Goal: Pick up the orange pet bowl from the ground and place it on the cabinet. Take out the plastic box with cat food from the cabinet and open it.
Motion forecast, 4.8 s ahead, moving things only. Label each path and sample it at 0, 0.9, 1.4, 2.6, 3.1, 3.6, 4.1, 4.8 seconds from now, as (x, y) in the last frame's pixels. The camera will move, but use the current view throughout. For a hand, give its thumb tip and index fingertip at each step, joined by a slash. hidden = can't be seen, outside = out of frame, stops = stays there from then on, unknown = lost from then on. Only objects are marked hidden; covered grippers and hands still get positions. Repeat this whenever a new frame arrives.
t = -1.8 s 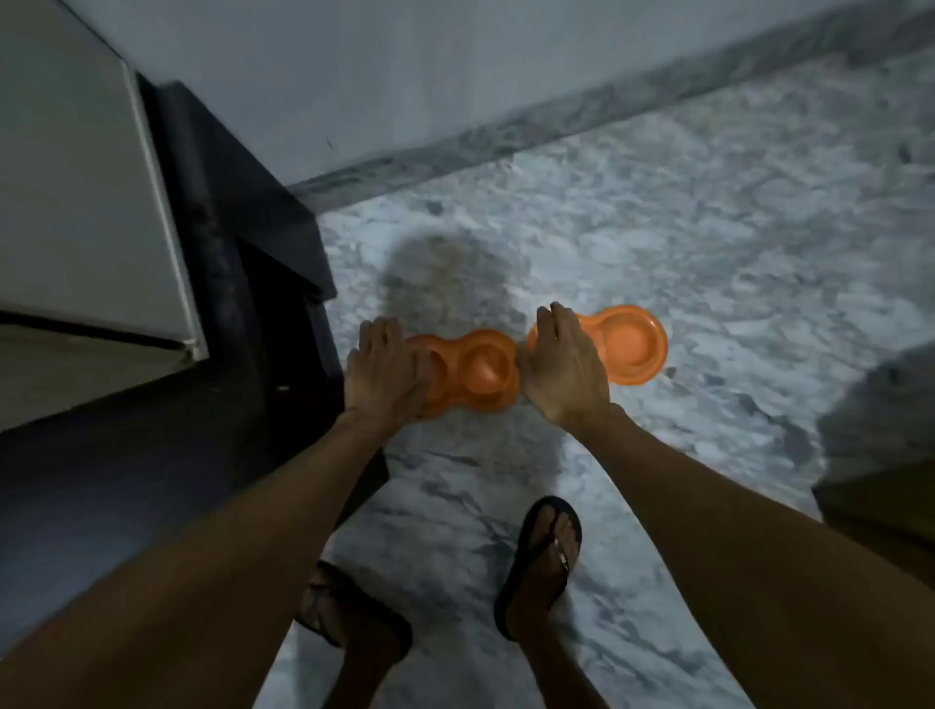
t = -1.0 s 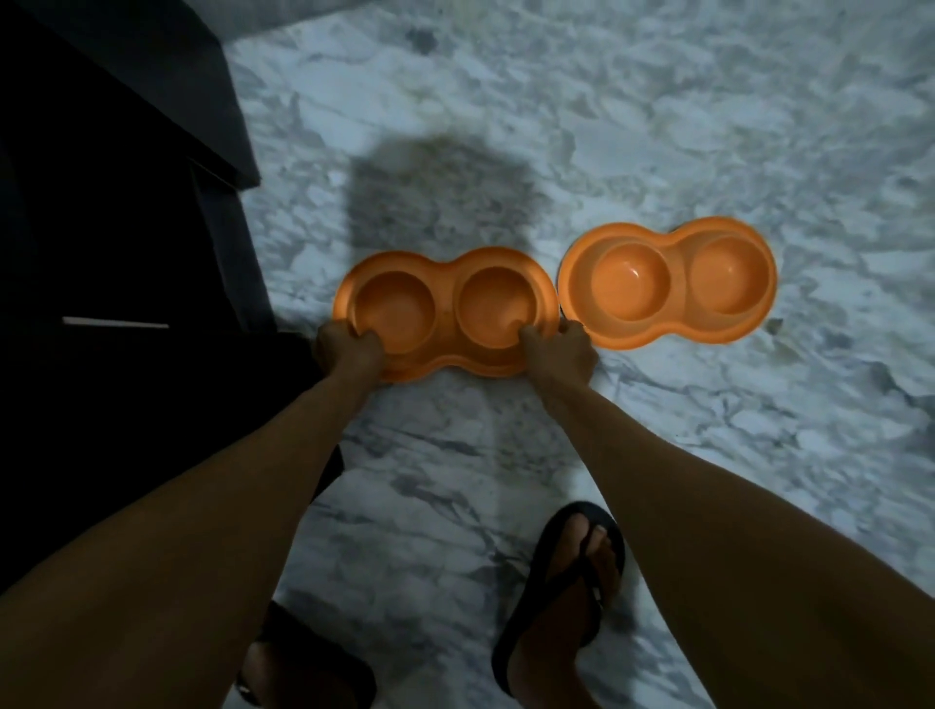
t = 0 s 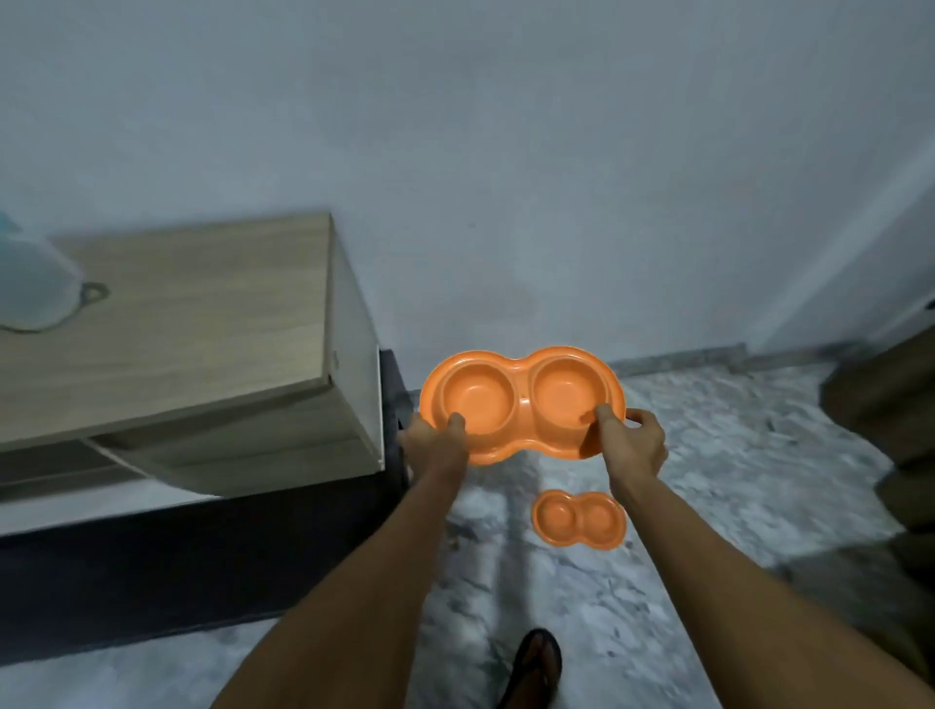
orange double pet bowl: (522, 403) outside outside outside stops
left hand: (457, 414)/(437, 421) outside outside outside outside outside outside outside
right hand: (600, 404)/(621, 410) outside/(31, 419) outside outside outside outside outside outside

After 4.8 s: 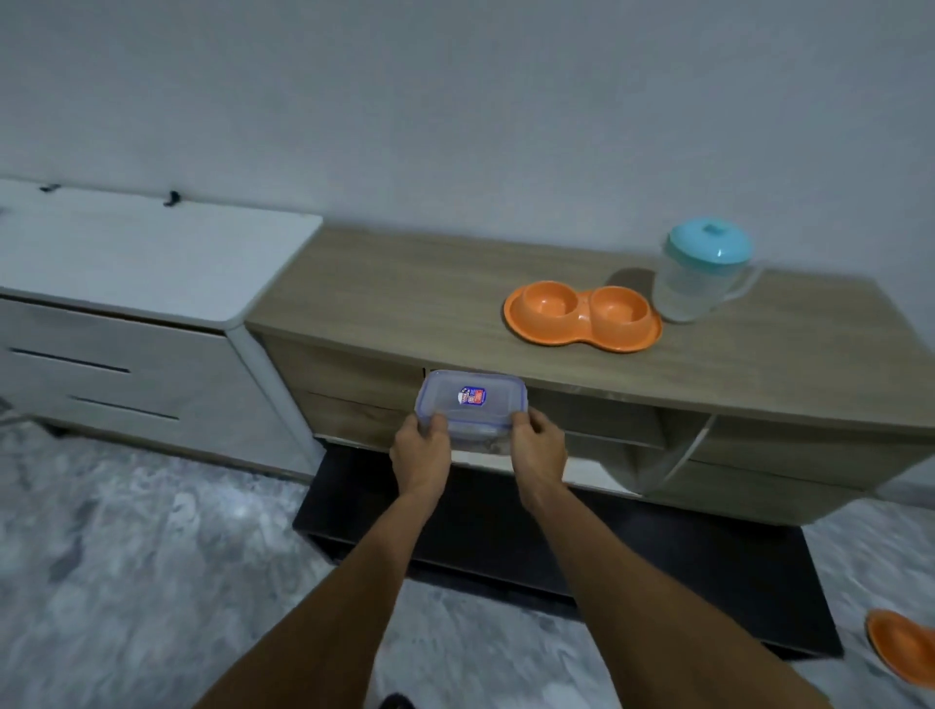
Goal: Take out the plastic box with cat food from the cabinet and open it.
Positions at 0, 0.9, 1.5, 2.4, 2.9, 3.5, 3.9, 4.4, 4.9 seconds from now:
clear plastic cat food box: (472, 418) (444, 279) (447, 287) (449, 286) (449, 287) (449, 282) (447, 283) (445, 284) (452, 283)
clear blue-rimmed lid with sticker: (472, 396) (450, 268) (454, 281) (454, 282) (455, 285) (456, 280) (456, 282) (455, 281) (444, 251)
left hand: (439, 415)/(442, 420) (422, 277)/(422, 279) (407, 248)/(413, 272) (417, 238)/(408, 249) (434, 273)/(432, 273) (436, 275)/(433, 265) (442, 285)/(442, 296) (435, 281)/(425, 288) (406, 275)/(419, 299)
right hand: (516, 414)/(503, 408) (476, 284)/(479, 277) (500, 261)/(492, 277) (500, 257)/(501, 276) (444, 252)/(447, 266) (461, 268)/(485, 275) (459, 262)/(485, 274) (461, 256)/(497, 265) (477, 220)/(472, 213)

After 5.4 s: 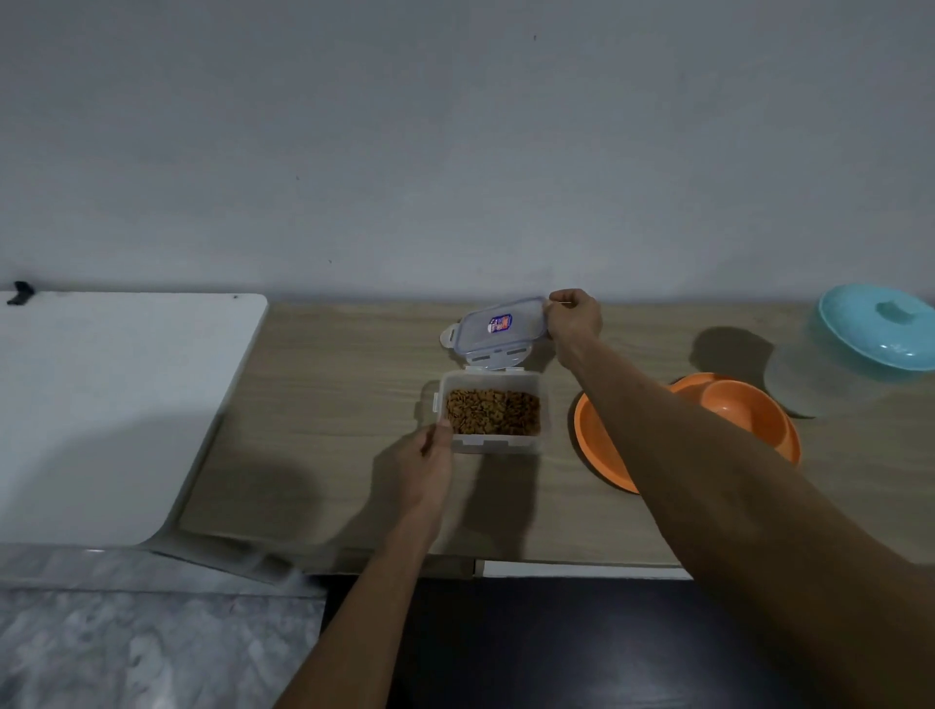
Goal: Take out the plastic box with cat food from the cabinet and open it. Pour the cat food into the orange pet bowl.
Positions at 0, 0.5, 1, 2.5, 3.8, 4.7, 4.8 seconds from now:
clear plastic cat food box: (492, 411) (494, 414) (504, 410) (757, 381) (751, 380) (630, 331) (626, 334)
left hand: (445, 419)/(456, 425) (444, 420)/(458, 429) (429, 409)/(457, 434) (645, 482)/(597, 418) (646, 482)/(594, 416) (634, 472)/(588, 408) (633, 473)/(589, 408)
right hand: (544, 309)/(546, 305) (538, 352)/(546, 368) (548, 386)/(545, 390) (738, 366)/(799, 338) (794, 351)/(819, 354) (679, 303)/(671, 319) (672, 305)/(666, 322)

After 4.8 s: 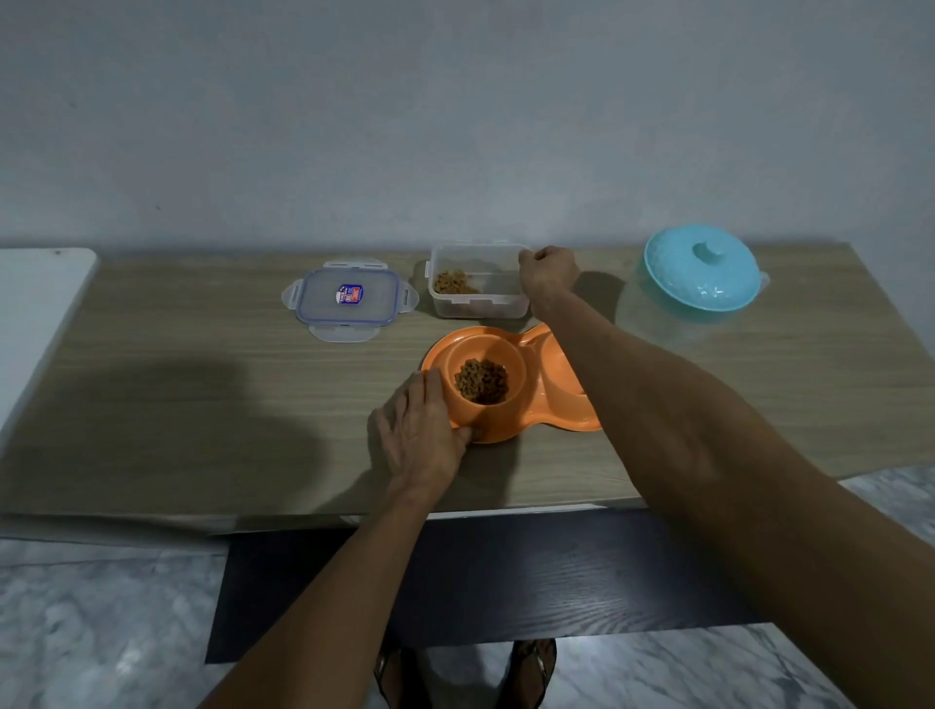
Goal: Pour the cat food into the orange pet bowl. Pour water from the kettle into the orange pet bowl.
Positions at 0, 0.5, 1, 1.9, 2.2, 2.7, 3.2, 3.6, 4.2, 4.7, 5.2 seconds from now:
plastic pitcher with blue lid: (690, 284) (690, 284) (690, 284) (673, 296) (680, 300) (684, 300) (688, 297) stops
left hand: (472, 422)/(431, 360) (475, 425)/(431, 361) (588, 408)/(540, 341) stops
right hand: (523, 250)/(521, 268) (544, 233)/(537, 263) (775, 187)/(745, 220) (735, 241)/(742, 269) (729, 231)/(750, 264) (723, 224)/(748, 259) (726, 218)/(750, 252) (726, 216)/(753, 250) (722, 218)/(749, 249) (720, 221)/(748, 250) (726, 227)/(756, 251)

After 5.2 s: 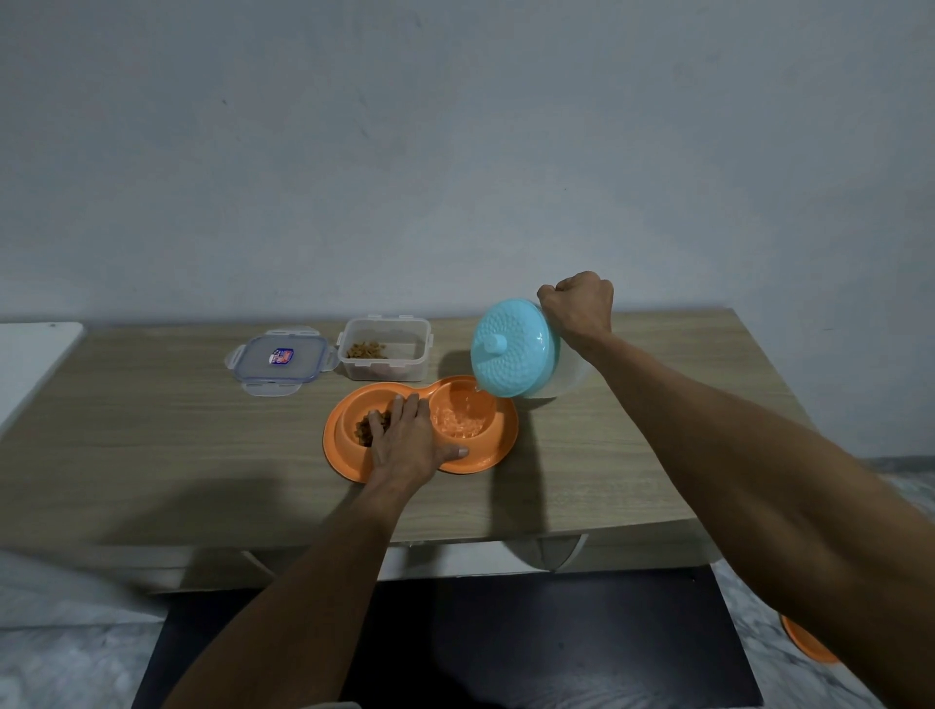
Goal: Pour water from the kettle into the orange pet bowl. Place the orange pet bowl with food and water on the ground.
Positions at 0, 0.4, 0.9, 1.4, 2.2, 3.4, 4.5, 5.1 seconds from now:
orange double pet bowl: (421, 427) (421, 427) (421, 427) (421, 427) (424, 433) outside (874, 541) (740, 577)
left hand: (467, 446)/(424, 394) (467, 446)/(423, 393) (466, 442)/(424, 392) (464, 432)/(415, 390) (362, 430)/(340, 446) outside (822, 533)/(818, 541) (705, 578)/(708, 587)
right hand: (557, 294)/(570, 312) (582, 301)/(593, 312) (582, 318)/(585, 323) (629, 329)/(609, 341) (487, 423)/(509, 433) outside outside (777, 583)/(777, 585)

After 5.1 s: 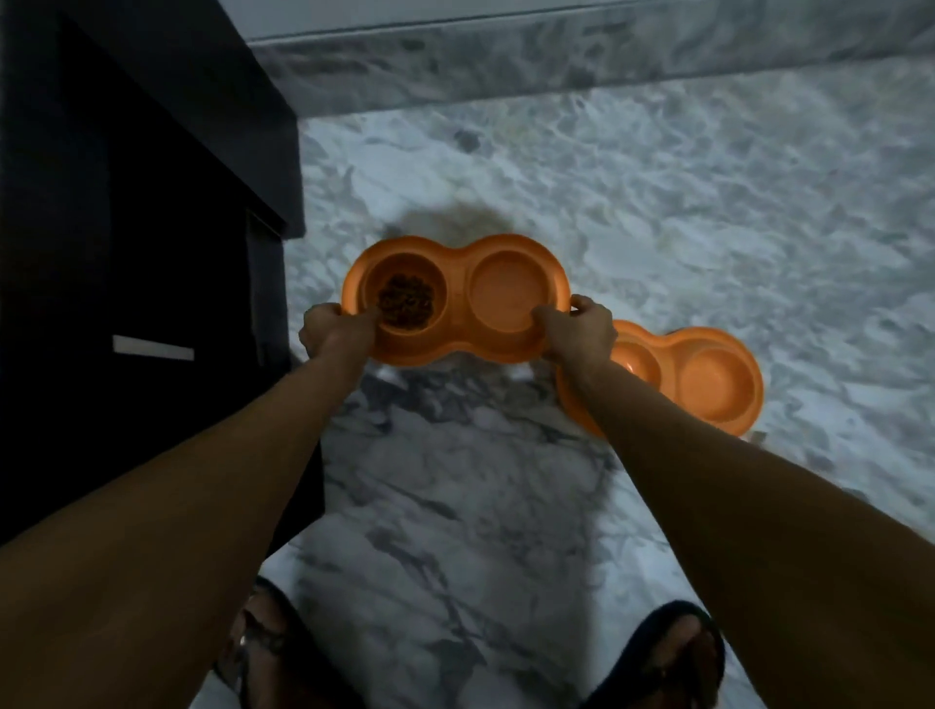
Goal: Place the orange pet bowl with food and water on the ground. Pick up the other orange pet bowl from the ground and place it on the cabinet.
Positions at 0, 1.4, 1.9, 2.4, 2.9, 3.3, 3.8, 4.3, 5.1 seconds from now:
orange double pet bowl: (456, 298) (456, 320) stops
orange double pet bowl: (665, 380) (661, 382) (698, 359) hidden hidden hidden hidden hidden hidden
left hand: (375, 306)/(367, 326) (613, 383)/(556, 395) (631, 368)/(601, 373) unknown
right hand: (535, 304)/(550, 308) (745, 389)/(772, 386) (803, 379)/(823, 368) unknown

